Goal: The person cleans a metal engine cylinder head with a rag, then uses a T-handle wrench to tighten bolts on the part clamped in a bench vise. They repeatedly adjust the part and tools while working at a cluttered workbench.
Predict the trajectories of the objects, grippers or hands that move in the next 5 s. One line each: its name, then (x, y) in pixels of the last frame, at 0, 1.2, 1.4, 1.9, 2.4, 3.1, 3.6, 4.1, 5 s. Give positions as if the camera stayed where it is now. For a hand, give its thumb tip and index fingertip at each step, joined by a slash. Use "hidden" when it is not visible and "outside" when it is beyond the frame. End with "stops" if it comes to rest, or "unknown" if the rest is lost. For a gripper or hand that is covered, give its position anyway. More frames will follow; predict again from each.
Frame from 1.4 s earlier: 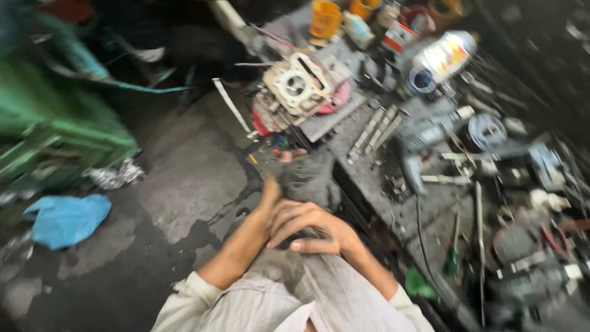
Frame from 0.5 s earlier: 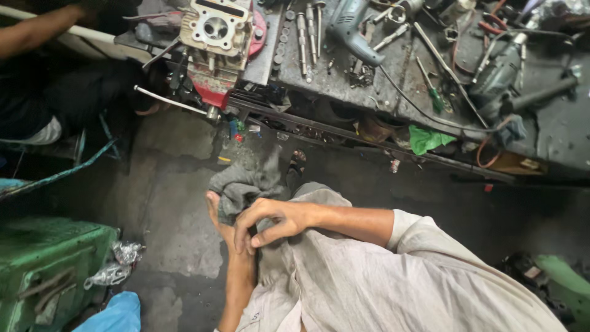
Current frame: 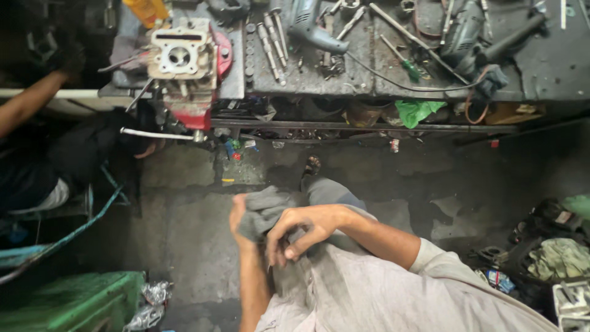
dark gray rag: (265, 209) (332, 108) (324, 96) hidden hidden hidden hidden hidden (300, 70)
steel T-handle tool shaft: hidden hidden hidden hidden hidden hidden hidden (329, 104) (280, 150)
thin steel crossbar rod: hidden hidden hidden hidden hidden outside hidden hidden (291, 113)
left hand: (233, 198)/(251, 196) (315, 82)/(317, 84) (318, 77)/(319, 80) (312, 80)/(307, 79) (317, 87)/(311, 84) (325, 72)/(316, 68) (315, 11)/(316, 14) (304, 73)/(308, 71) (258, 133)/(258, 124)
right hand: (292, 258)/(279, 263) (383, 102)/(354, 64) (377, 73)/(344, 61) outside outside outside outside (379, 48)/(380, 46) (318, 101)/(325, 100)

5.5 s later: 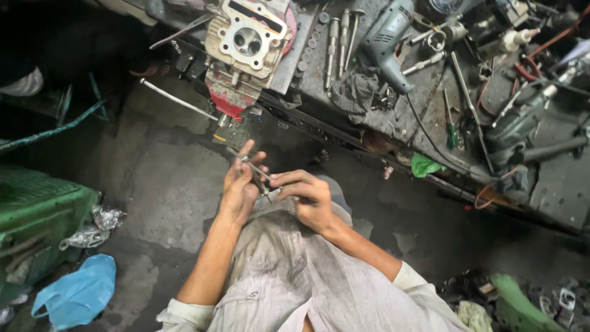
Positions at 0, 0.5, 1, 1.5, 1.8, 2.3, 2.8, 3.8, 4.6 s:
dark gray rag: (355, 94) (349, 91) (473, 40) (314, 194) hidden hidden hidden hidden (328, 219)
steel T-handle tool shaft: (261, 184) (288, 173) (302, 170) (301, 184) (300, 192) (299, 204) (265, 215) (262, 222) (289, 237)
thin steel crossbar rod: (258, 171) (265, 181) (267, 184) (299, 196) (301, 208) (304, 233) (243, 213) (248, 231) hidden
left hand: (244, 164)/(250, 145) (256, 153)/(263, 182) (262, 162)/(266, 187) (314, 180)/(307, 196) (331, 181)/(331, 188) (280, 227)/(262, 220) (244, 214)/(246, 209) (247, 215)/(254, 218) (291, 244)/(287, 242)
right hand: (294, 194)/(279, 195) (349, 109)/(363, 73) (510, 48)/(513, 18) (324, 171)/(303, 170) (328, 193)/(316, 191) (298, 200)/(295, 201) (274, 213)/(273, 206) (276, 228)/(272, 215) (331, 239)/(327, 229)

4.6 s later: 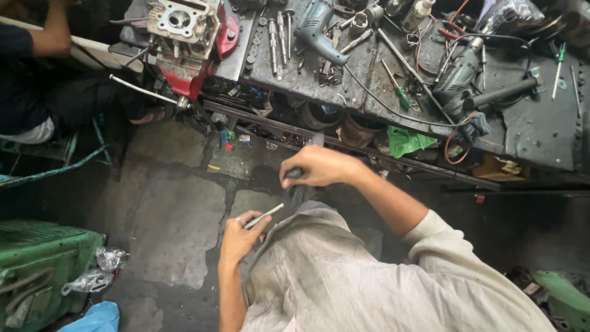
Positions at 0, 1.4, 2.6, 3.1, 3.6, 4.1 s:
dark gray rag: (298, 189) (372, 83) stops
steel T-handle tool shaft: (265, 216) (249, 231) (251, 228) (294, 172) (307, 143) (301, 110)
small round metal cutter head: hidden hidden hidden (310, 177) (332, 146) (326, 118)
left hand: (267, 221)/(264, 222) (226, 224)/(229, 231) (239, 209)/(239, 220) (285, 148)/(284, 160) (292, 119)/(296, 136) (286, 83)/(291, 103)
right hand: (287, 186)/(284, 181) (277, 182)/(275, 187) (270, 232)/(272, 232) (312, 172)/(304, 185) (328, 150)/(320, 145) (318, 121)/(320, 117)

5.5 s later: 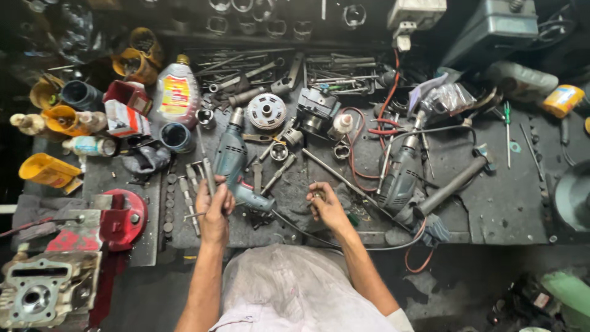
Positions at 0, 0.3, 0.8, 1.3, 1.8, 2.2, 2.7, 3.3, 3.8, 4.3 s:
steel T-handle tool shaft: (208, 173) (205, 181) (189, 200) (190, 202) (201, 212) (199, 221) (197, 230) (202, 221) (208, 200) (209, 196)
thin steel crossbar rod: (195, 216) (200, 222) (187, 239) (201, 227) (195, 234) (194, 239) (194, 239) (200, 238) (202, 221) (223, 213)
left hand: (223, 187)/(222, 181) (222, 193)/(220, 186) (205, 207)/(202, 201) (198, 206)/(187, 203) (208, 214)/(196, 205) (205, 223)/(194, 211) (202, 227)/(190, 214) (207, 222)/(198, 208) (213, 200)/(202, 190) (217, 200)/(207, 192)
right hand: (312, 199)/(311, 189) (338, 146)/(337, 142) (356, 69)/(353, 65) (321, 203)/(321, 202) (321, 218)/(323, 213) (325, 227)/(322, 220) (326, 238)/(321, 228) (324, 223)/(321, 217) (344, 77)/(351, 76) (336, 64)/(346, 61)

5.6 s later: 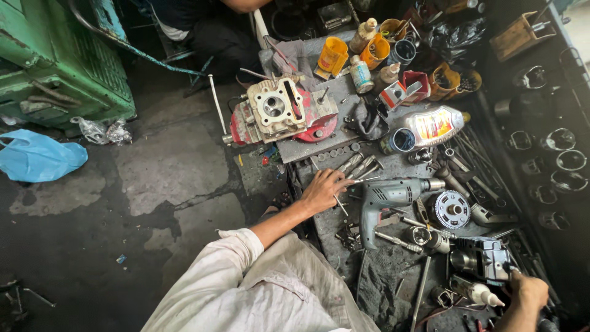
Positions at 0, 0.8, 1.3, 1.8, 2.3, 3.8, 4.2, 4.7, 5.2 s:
steel T-handle tool shaft: (350, 183) (350, 205) (337, 244) (278, 234) (208, 216) (288, 217) (289, 215) (291, 206) (296, 204)
thin steel crossbar rod: (332, 192) (313, 222) (295, 251) (241, 209) (178, 189) (278, 188) (279, 184) (286, 171) (300, 166)
left hand: (345, 190)/(355, 180) (339, 213)/(355, 203) (329, 260)/(341, 252) (264, 227)/(267, 232) (181, 184)/(188, 194) (297, 185)/(294, 197) (297, 183)/(294, 197) (301, 172)/(296, 187) (313, 164)/(305, 183)
right hand: (506, 262)/(520, 283) (451, 265)/(448, 254) (389, 267)/(393, 252) (287, 257)/(296, 249) (230, 210)/(206, 237) (325, 219)/(303, 243) (336, 217)/(314, 244) (337, 211)/(308, 233) (333, 218)/(305, 222)

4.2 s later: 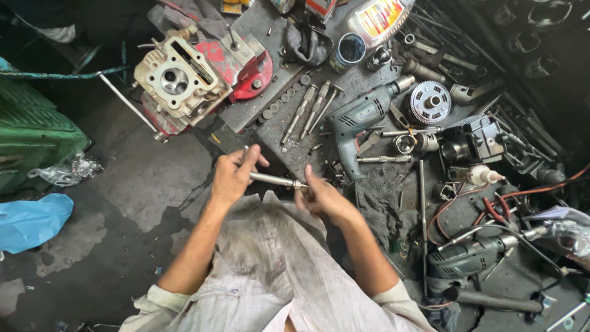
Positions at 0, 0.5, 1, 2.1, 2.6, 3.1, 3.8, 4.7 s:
steel T-handle tool shaft: (272, 179) (270, 169) (275, 164) (317, 118) (299, 128) (299, 128) hidden hidden
thin steel crossbar rod: (245, 155) (247, 138) (259, 126) hidden (284, 110) (284, 110) hidden hidden
left hand: (256, 149)/(263, 163) (255, 135)/(260, 152) (265, 121)/(268, 143) (301, 112)/(305, 82) (188, 187)/(190, 183) (186, 204)/(188, 205) unknown
right hand: (311, 164)/(301, 199) (310, 158)/(291, 192) (310, 166)/(286, 181) (298, 197)/(299, 195) (285, 226)/(284, 229) (285, 225)/(285, 225) (90, 171)/(86, 140) (189, 239)/(170, 213)

